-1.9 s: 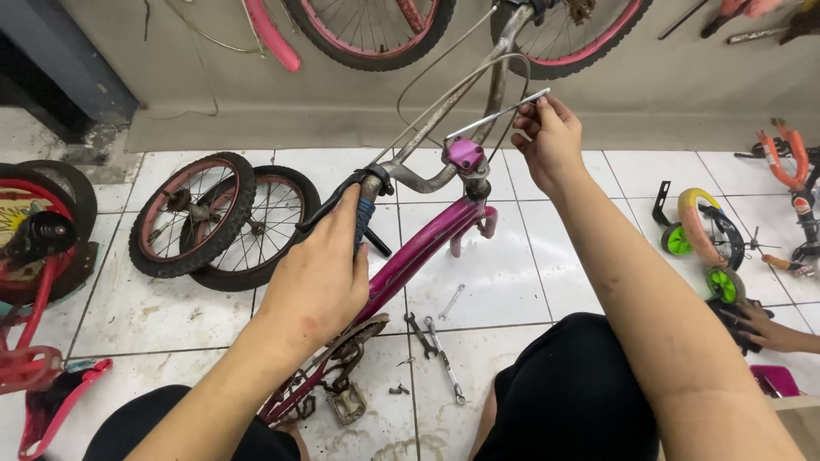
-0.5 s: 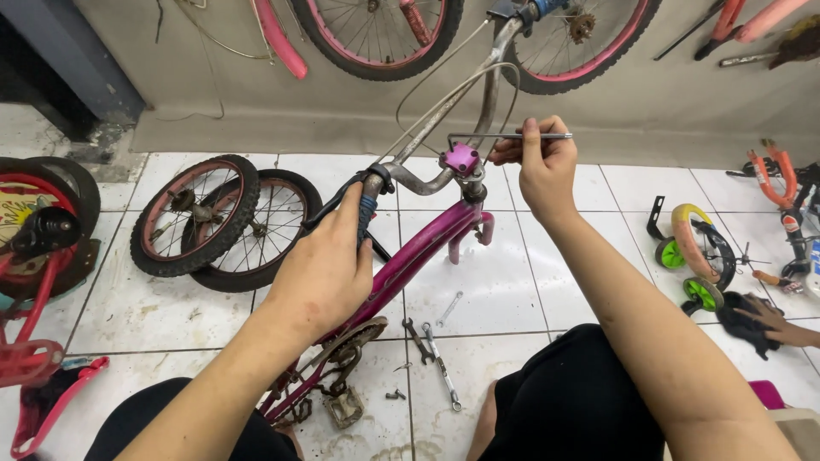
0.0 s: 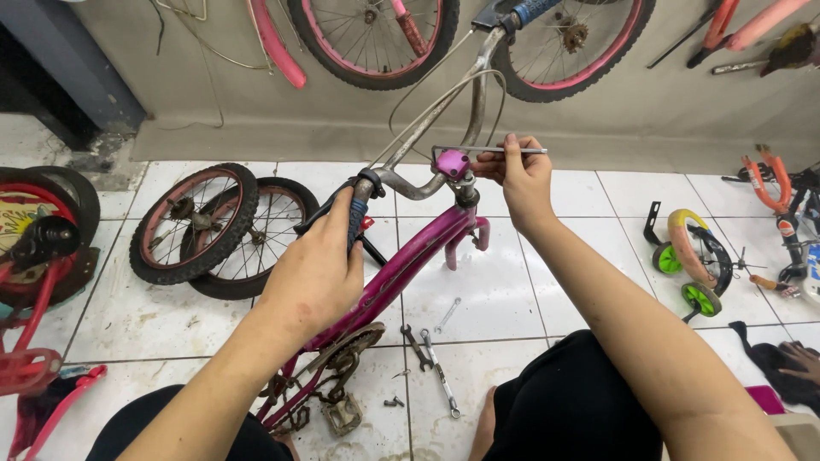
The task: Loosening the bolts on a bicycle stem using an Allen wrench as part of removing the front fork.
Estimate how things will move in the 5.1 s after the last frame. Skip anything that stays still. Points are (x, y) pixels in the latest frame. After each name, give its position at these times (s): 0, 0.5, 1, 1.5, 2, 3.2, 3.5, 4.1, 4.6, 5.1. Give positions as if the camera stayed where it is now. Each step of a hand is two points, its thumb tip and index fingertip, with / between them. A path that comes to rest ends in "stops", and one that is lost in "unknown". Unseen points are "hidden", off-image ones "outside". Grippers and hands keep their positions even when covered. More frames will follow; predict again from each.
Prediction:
silver Allen wrench: (488, 150) (488, 150) (488, 151) (481, 163) (477, 158) (475, 164) (474, 168) (500, 137) (490, 137) (486, 128)
left hand: (352, 245)/(346, 192) (355, 247)/(348, 195) (357, 251)/(351, 195) (359, 254)/(350, 196) (355, 251)/(349, 195) (356, 250)/(346, 193) (361, 251)/(347, 195) (374, 272)/(371, 208) (364, 256)/(355, 197) (368, 257)/(358, 196)
right hand: (512, 136)/(502, 147) (510, 137)/(501, 147) (511, 141)/(500, 152) (487, 156)/(492, 166) (501, 159)/(501, 162) (487, 172)/(479, 164) (486, 180)/(479, 173) (515, 130)/(516, 134) (491, 144)/(499, 133) (496, 131)/(495, 131)

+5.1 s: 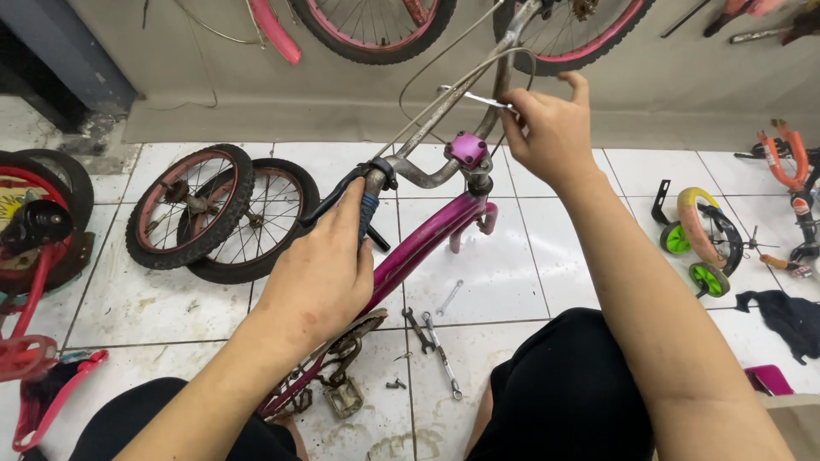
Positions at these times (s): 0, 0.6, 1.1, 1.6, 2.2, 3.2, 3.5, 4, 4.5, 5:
silver Allen wrench: (495, 104) (471, 136) (468, 142) (473, 145) (506, 120) (480, 137) (478, 139) (481, 146) stops
left hand: (369, 245)/(358, 180) (343, 217)/(330, 160) (343, 219)/(332, 161) (348, 223)/(337, 165) (382, 266)/(375, 197) (352, 225)/(341, 168) (351, 224)/(340, 167) (352, 226)/(339, 167) (358, 233)/(343, 174) (363, 238)/(346, 176)
right hand: (505, 107)/(505, 107) (482, 151)/(468, 133) (477, 153)/(462, 136) (480, 155)/(465, 141) (517, 117)/(510, 112) (491, 144)/(485, 143) (489, 147)/(482, 144) (491, 154)/(479, 148) (496, 149)/(483, 145) (499, 156)/(490, 154)

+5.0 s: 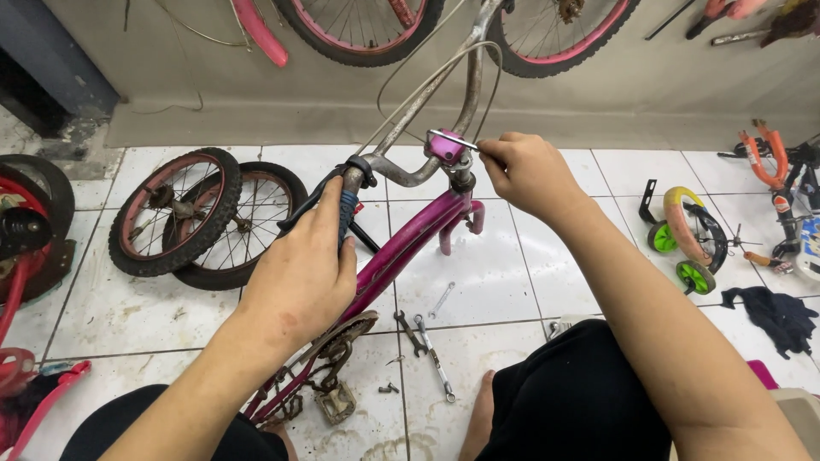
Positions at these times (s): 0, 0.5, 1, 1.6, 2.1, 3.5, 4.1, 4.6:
silver Allen wrench: (475, 147) (492, 141) (469, 168) (446, 168) (448, 167) (469, 156) (463, 156) (459, 156)
left hand: (352, 241)/(334, 178) (363, 256)/(348, 190) (352, 247)/(337, 184) (356, 255)/(345, 187) (355, 253)/(345, 184) (363, 254)/(342, 187) stops
right hand: (488, 157)/(479, 155) (498, 144)/(494, 142) (457, 159)/(458, 149) (441, 151)/(443, 154) (440, 150)/(443, 153) (474, 154)/(457, 140) (467, 161)/(448, 141) (470, 162)/(443, 138)

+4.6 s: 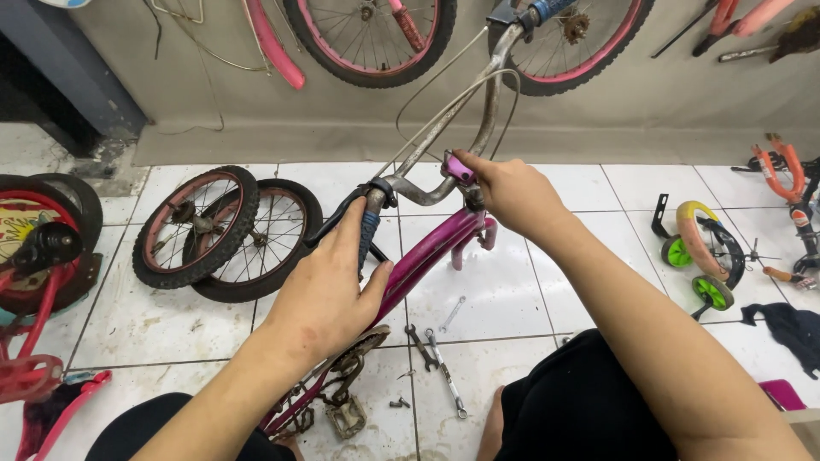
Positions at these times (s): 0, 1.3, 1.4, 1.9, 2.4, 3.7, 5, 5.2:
silver Allen wrench: (470, 172) (478, 173) (478, 173) (476, 178) (504, 186) (494, 139) (472, 171) (455, 171)
magenta bicycle frame with handlebar: (433, 243) (434, 246) (436, 247) (435, 253) (434, 250) (439, 238) (448, 253) (447, 252)
left hand: (383, 263)/(359, 202) (401, 276)/(371, 209) (399, 275)/(370, 208) (395, 272)/(366, 207) (396, 271)/(356, 193) (365, 243)/(351, 198) (378, 264)/(360, 215) (379, 265)/(361, 214)
right hand: (481, 177)/(454, 155) (482, 171)/(458, 157) (482, 172)/(458, 155) (472, 178)/(450, 161) (481, 188)/(453, 164) (478, 141)/(480, 142) (458, 178)/(460, 161) (455, 177)/(456, 168)

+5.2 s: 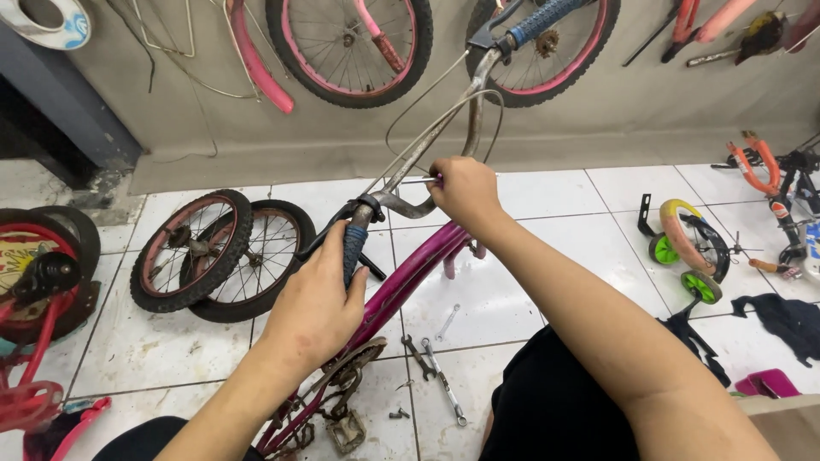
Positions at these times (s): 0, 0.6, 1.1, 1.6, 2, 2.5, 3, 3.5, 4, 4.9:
silver Allen wrench: (433, 181) (455, 168) (455, 173) (444, 177) (442, 178) (448, 179) (444, 189) (453, 179) (452, 182) (443, 191)
magenta bicycle frame with handlebar: (423, 255) (418, 253) (409, 245) stops
left hand: (359, 270)/(340, 224) (358, 272)/(337, 225) (342, 250)/(318, 211) (348, 260)/(324, 215) (347, 261)/(323, 215) (345, 263)/(325, 218) (353, 269)/(330, 224) (355, 272)/(334, 224) (350, 272)/(326, 219) (349, 275)/(326, 221)
right hand: (433, 186)/(434, 177) (432, 182)/(435, 167) (457, 179)/(442, 167) (451, 184)/(430, 167) (449, 190)/(428, 168) (454, 190)/(433, 166) (450, 199)/(429, 178) (454, 188)/(435, 166) (453, 191)/(434, 169) (442, 192)/(423, 175)

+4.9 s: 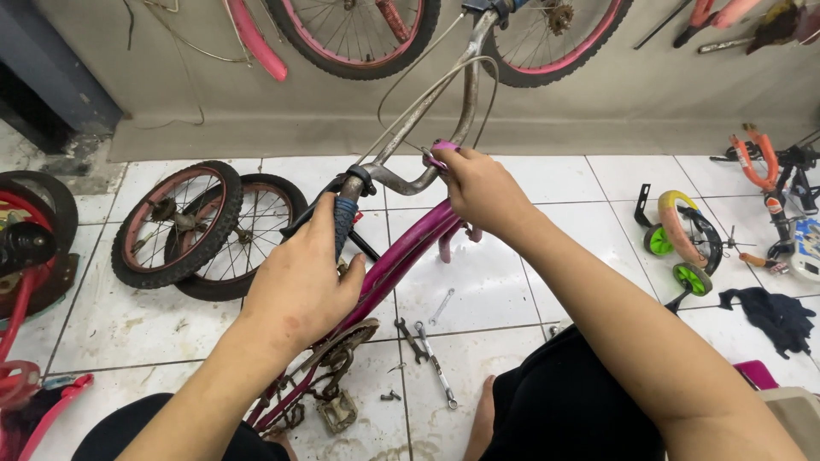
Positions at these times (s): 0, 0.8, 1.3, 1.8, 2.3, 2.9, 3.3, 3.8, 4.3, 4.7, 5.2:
silver Allen wrench: (452, 173) (460, 168) (460, 166) (458, 167) (465, 161) (470, 156) (478, 141) (489, 124) (477, 146) (470, 150) (471, 155)
magenta bicycle frame with handlebar: (418, 234) (414, 232) (418, 233) (419, 235) (420, 238) (427, 238) (430, 237) (435, 240) (430, 238) stops
left hand: (353, 260)/(329, 201) (353, 260)/(329, 201) (356, 261)/(331, 201) (356, 262)/(331, 202) (370, 254)/(332, 204) (370, 249)/(338, 208) (367, 253)/(338, 205) (372, 255)/(344, 208) (359, 245)/(336, 201) stops
right hand: (452, 174)/(431, 154) (460, 168)/(438, 148) (457, 168)/(435, 148) (452, 172)/(431, 150) (462, 164)/(437, 149) (467, 163)/(444, 151) (458, 135)/(477, 139) (469, 138)/(468, 135) (465, 143)/(471, 146) (467, 154)/(463, 154) (464, 158)/(460, 154)

